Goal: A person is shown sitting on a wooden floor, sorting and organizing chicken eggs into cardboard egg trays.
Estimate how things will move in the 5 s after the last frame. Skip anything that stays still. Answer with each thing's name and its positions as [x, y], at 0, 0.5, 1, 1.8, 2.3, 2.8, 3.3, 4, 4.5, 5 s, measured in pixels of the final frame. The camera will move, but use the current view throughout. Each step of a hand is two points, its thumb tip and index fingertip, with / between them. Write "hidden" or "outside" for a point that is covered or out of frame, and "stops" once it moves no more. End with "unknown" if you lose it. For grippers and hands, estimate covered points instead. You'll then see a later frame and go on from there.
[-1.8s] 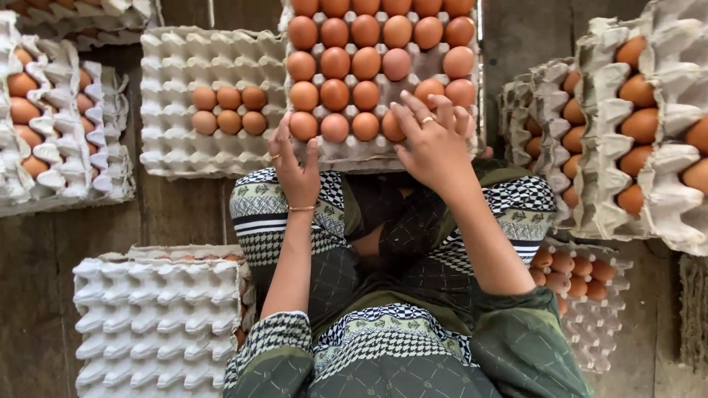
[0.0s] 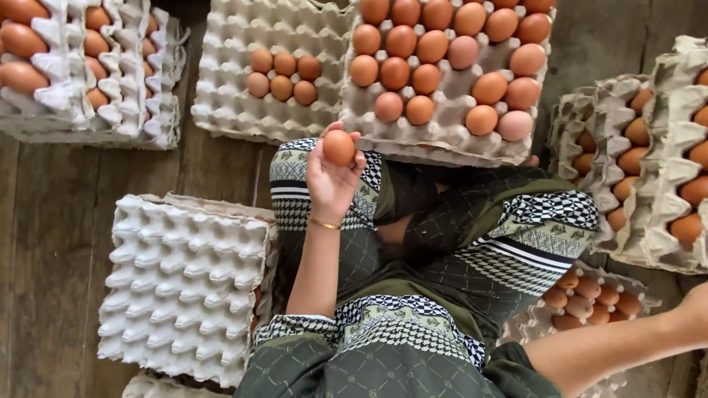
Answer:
brown egg: [338, 147] [258, 113] [274, 115] stops
pinkish brown egg: [388, 106] [388, 106] [388, 106] [382, 109] [404, 148] [419, 160] [401, 169] [392, 169] [415, 173] [392, 180]
brown egg: [364, 70] [364, 70] [364, 70] [364, 70] [357, 71] [329, 70] [242, 118] [248, 112] stops
brown egg: [366, 39] [366, 39] [366, 39] [366, 39] [366, 39] [366, 39] [366, 39] [366, 39] [358, 39] [297, 118]
left hand: [318, 139]/[335, 125] [282, 116]/[253, 97] [283, 122]/[266, 105] [276, 122]/[256, 100] [369, 81]/[340, 58] [329, 80]/[326, 53] [257, 119]/[239, 111] [280, 91]/[265, 67] [365, 42]/[354, 23] [302, 128]/[297, 109]

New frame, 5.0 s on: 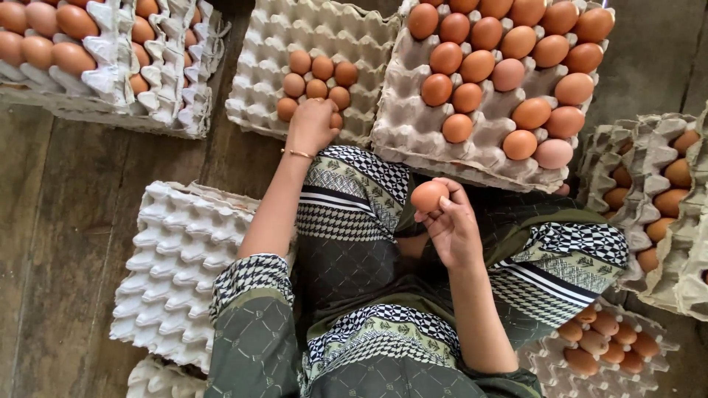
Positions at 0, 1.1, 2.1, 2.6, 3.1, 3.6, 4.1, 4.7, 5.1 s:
pinkish brown egg: [429, 197] [406, 180] [276, 45] [277, 59] [272, 53] stops
brown egg: [467, 97] [467, 97] [467, 97] [467, 97] [467, 97] [467, 97] [467, 97] [467, 97] [460, 83]
left hand: [337, 130]/[336, 111] [389, 188]/[393, 158] [268, 34]/[268, 31] [280, 73]/[271, 46] [291, 48]/[263, 53] [425, 43]/[423, 11] [439, 96]/[437, 68] [434, 100]/[423, 67] [448, 125]/[442, 98]
right hand: [446, 200]/[439, 181] [417, 188]/[416, 169] [434, 202]/[425, 198] [432, 197]/[423, 193] [431, 196]/[424, 192] [453, 203]/[449, 202] [565, 170]/[566, 167] [471, 120]/[481, 112] [447, 87]/[466, 75]

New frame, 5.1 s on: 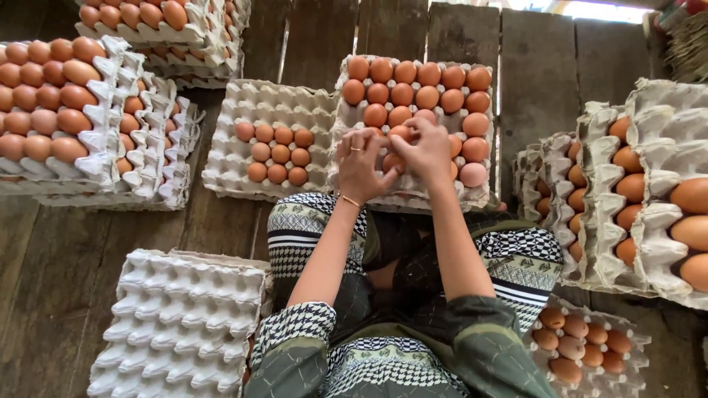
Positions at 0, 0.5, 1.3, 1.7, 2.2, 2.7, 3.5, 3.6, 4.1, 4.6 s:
brown egg: [393, 164] [352, 146] [229, 169] [239, 167] [239, 165] [239, 172] stops
brown egg: [400, 134] [400, 165] hidden hidden hidden hidden [318, 182] stops
light brown egg: [399, 116] [399, 116] [399, 116] [399, 116] [399, 116] [399, 116] [378, 122] [367, 132] [294, 157] [222, 154]
brown egg: [452, 145] [452, 145] [452, 145] [452, 145] [452, 145] [452, 145] [445, 150] [449, 150] [405, 154] [270, 136]
left hand: [398, 168]/[388, 147] [366, 151]/[346, 134] [245, 169]/[226, 164] [250, 175]/[233, 161] [248, 166]/[232, 159] [350, 126]/[333, 103] [391, 132]/[370, 109] [378, 132]/[369, 114] [282, 134]/[293, 137] [239, 151]/[224, 147]
right hand: [391, 138]/[405, 127] [399, 163]/[397, 145] [317, 171]/[316, 170] [322, 179]/[321, 172] [322, 176]/[324, 164] [314, 239]/[315, 209] [441, 157]/[447, 134] [445, 158]/[449, 135] [409, 155]/[403, 135] [269, 132]/[276, 126]

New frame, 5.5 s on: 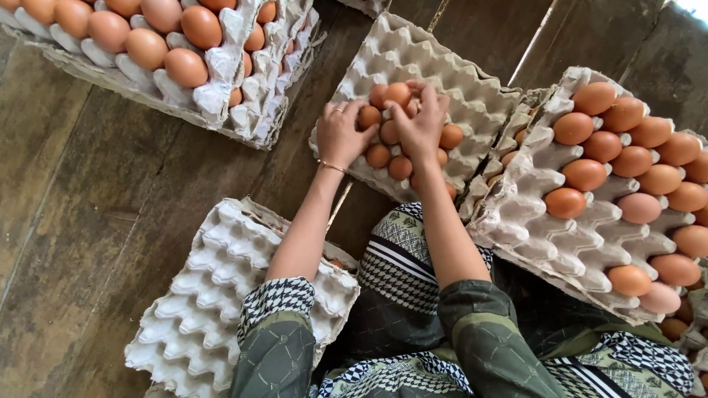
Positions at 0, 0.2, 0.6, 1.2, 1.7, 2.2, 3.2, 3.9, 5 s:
light brown egg: [368, 116] [331, 107] [330, 128] [335, 129] [338, 142] stops
brown egg: [398, 95] [372, 120] [367, 121] [370, 129] stops
brown egg: [687, 197] [687, 197] [687, 197] [687, 197] [687, 197] [675, 206] hidden [615, 179] [450, 140]
reddish brown egg: [602, 146] [602, 146] [602, 146] [602, 146] [602, 146] [602, 146] [581, 143] [591, 154] [446, 170]
left hand: [376, 130]/[365, 106] [342, 123]/[330, 102] [325, 141]/[335, 122] [334, 139]/[334, 120] [495, 189]/[495, 162] [513, 218]/[536, 194] [512, 215]/[534, 191] [511, 212]/[531, 185] [467, 209]/[469, 195]
right hand: [384, 105]/[406, 84] [367, 132]/[371, 103] [371, 133]/[363, 111] [377, 152]/[372, 125] [427, 287]/[433, 255] [653, 227]/[687, 219] [588, 137]/[601, 140] [602, 160]/[603, 137] [447, 137]/[457, 133]

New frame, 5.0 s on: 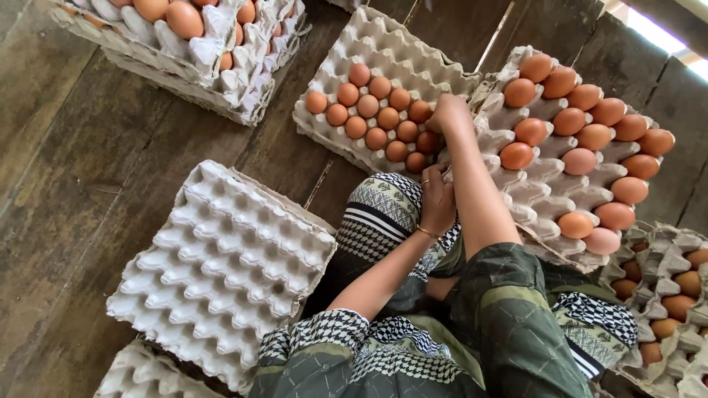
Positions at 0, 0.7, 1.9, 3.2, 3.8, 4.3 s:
brown egg: [436, 123] [456, 128] stops
brown egg: [569, 122] [569, 122] [707, 143] hidden hidden hidden
brown egg: [615, 216] [615, 216] [615, 216] [609, 217] outside outside
light brown egg: [575, 226] [575, 226] [575, 226] [569, 227] [553, 218] [558, 224]
left hand: [451, 178]/[453, 167] [450, 183]/[450, 170] [446, 181]/[450, 167] [563, 242]/[574, 211] [543, 235]/[561, 207] [547, 236]/[570, 212]
right hand: [433, 120]/[441, 117] [485, 76]/[481, 71] outside/[698, 133] [595, 217]/[620, 216] outside outside

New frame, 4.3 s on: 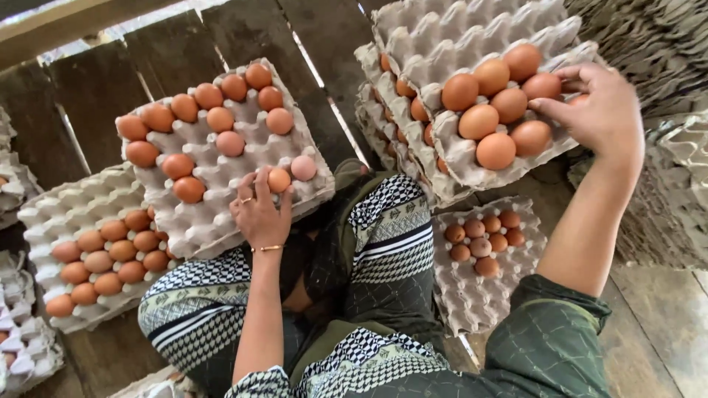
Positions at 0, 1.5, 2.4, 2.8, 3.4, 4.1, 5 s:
reddish brown egg: [177, 166] [177, 166] [363, 209] [589, 121] [571, 117] [320, 243] hidden
light brown egg: [278, 179] [248, 246] [257, 261] [283, 261] [295, 256] [283, 262] [452, 101]
left hand: [291, 189]/[267, 168] [229, 229]/[237, 226] [241, 246]/[242, 241] [270, 244]/[272, 239] [282, 239]/[287, 233] [271, 242]/[275, 221] [319, 250]/[314, 231]
right hand: [539, 107]/[558, 79] [208, 158]/[215, 143] [390, 209]/[357, 175] [594, 136]/[615, 116] [570, 134]/[593, 100] [320, 217]/[309, 236] [446, 116]/[458, 94]

